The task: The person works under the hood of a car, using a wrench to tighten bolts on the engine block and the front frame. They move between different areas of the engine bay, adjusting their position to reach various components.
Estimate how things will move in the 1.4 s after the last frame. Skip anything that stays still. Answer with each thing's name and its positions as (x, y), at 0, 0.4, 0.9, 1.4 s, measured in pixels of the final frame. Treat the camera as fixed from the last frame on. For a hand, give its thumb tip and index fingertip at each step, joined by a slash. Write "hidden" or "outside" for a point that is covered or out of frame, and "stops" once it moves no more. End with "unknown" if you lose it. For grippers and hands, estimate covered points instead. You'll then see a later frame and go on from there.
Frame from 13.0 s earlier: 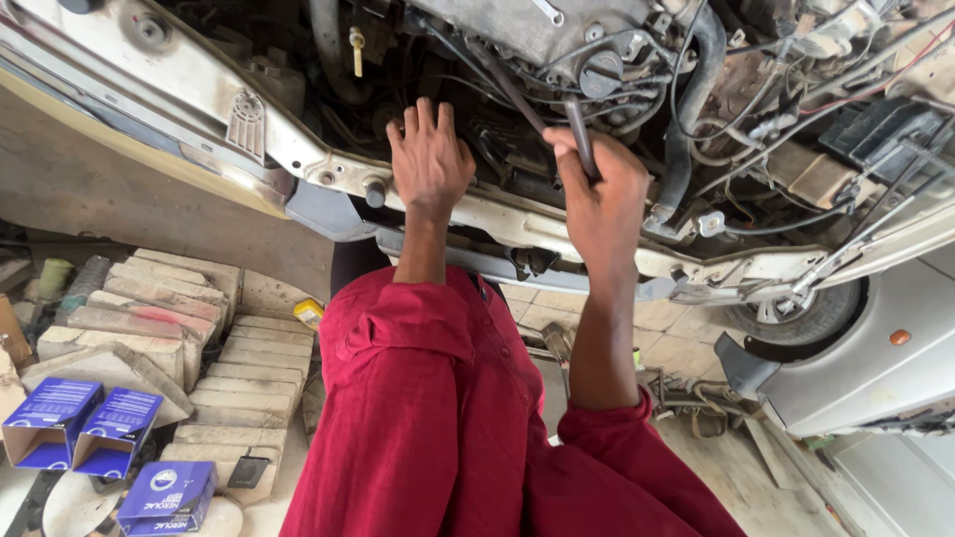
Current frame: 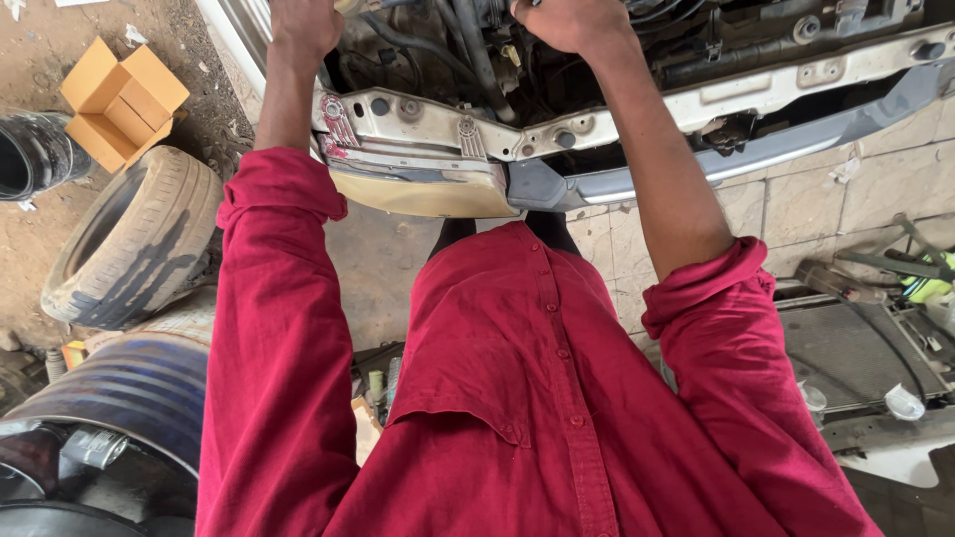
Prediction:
dark metal T-handle socket wrench: hidden (525, 4) (528, 5) outside

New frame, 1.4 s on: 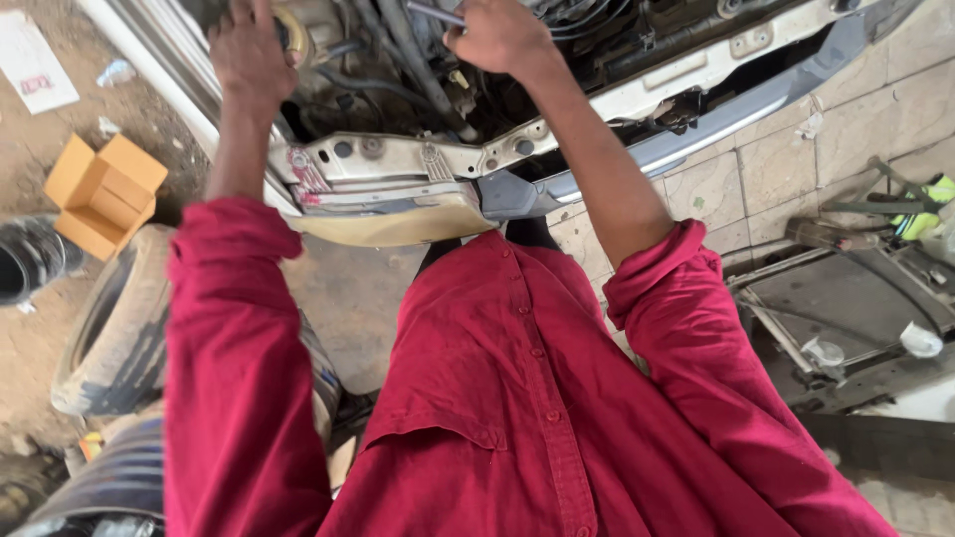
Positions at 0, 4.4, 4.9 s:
dark metal T-handle socket wrench: (439, 13) (543, 86) (609, 66)
left hand: (287, 50)/outside (482, 74)/(452, 81) (470, 79)/(453, 79)
right hand: (440, 35)/(458, 24) (549, 86)/(535, 89) (653, 71)/(639, 74)

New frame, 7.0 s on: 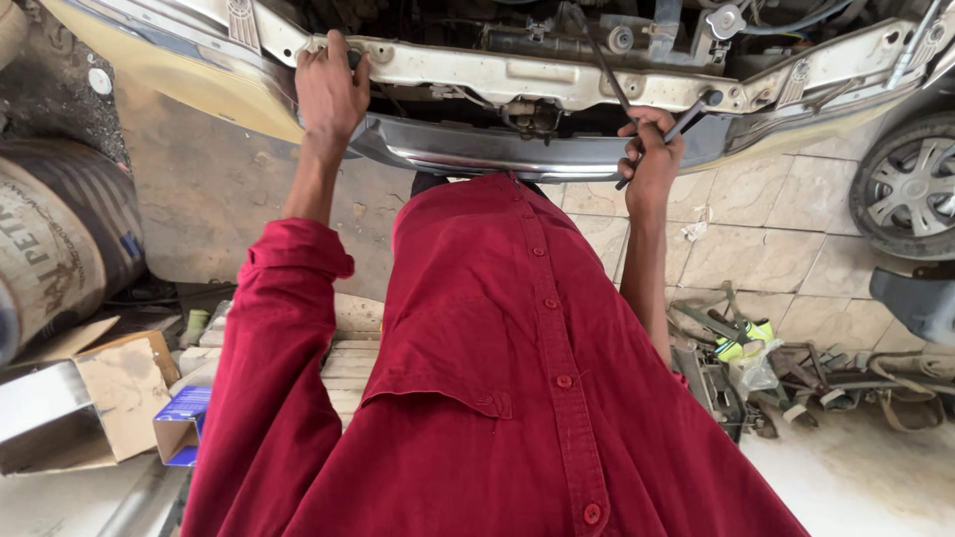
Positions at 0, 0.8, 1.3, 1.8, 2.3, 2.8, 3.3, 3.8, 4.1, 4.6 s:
dark metal T-handle socket wrench: (612, 82) (605, 110) (576, 101) (573, 112) (608, 115) (595, 109) (541, 103) (585, 110) (582, 106) (579, 101)
left hand: (365, 55)/(342, 45) (351, 69)/(349, 55) (348, 74)/(352, 57) (347, 77)/(353, 55) (351, 76)/(354, 57) (356, 74)/(357, 57) stops
right hand: (644, 124)/(636, 115) (650, 165)/(638, 152) (604, 158)/(589, 144) (591, 165)/(571, 162) (616, 155)/(598, 155) (610, 156)/(594, 157) (585, 157)/(566, 155) (621, 185)/(598, 177) (619, 165)/(602, 157) (597, 148)/(574, 141)

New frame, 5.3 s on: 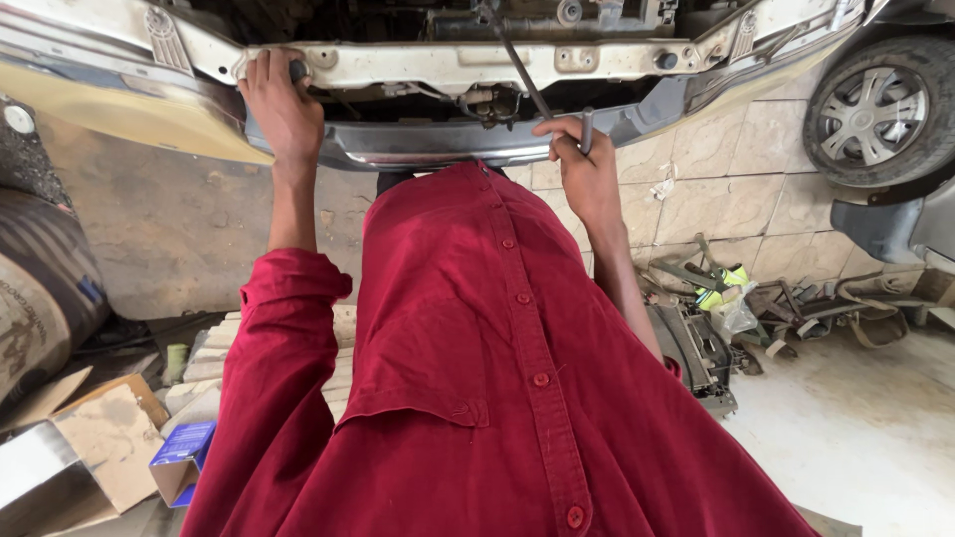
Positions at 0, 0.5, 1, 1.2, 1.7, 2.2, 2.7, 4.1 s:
dark metal T-handle socket wrench: (527, 81) (528, 66) (568, 80) (562, 85) (577, 109) (575, 103) (574, 99) (573, 212)
small dark metal tool bit: hidden hidden hidden hidden hidden hidden (430, 91) (507, 149)
left hand: (302, 76)/(299, 60) (303, 78)/(300, 58) (444, 72)/outside (734, 175)/(890, 87) (896, 436)/outside unknown
right hand: (559, 137)/(534, 128) (555, 119)/(534, 114) (589, 135)/(571, 126) (590, 153)/(576, 144) (600, 182)/(585, 170) (605, 174)/(592, 162) (600, 168)/(583, 160) (632, 277)/(624, 239)

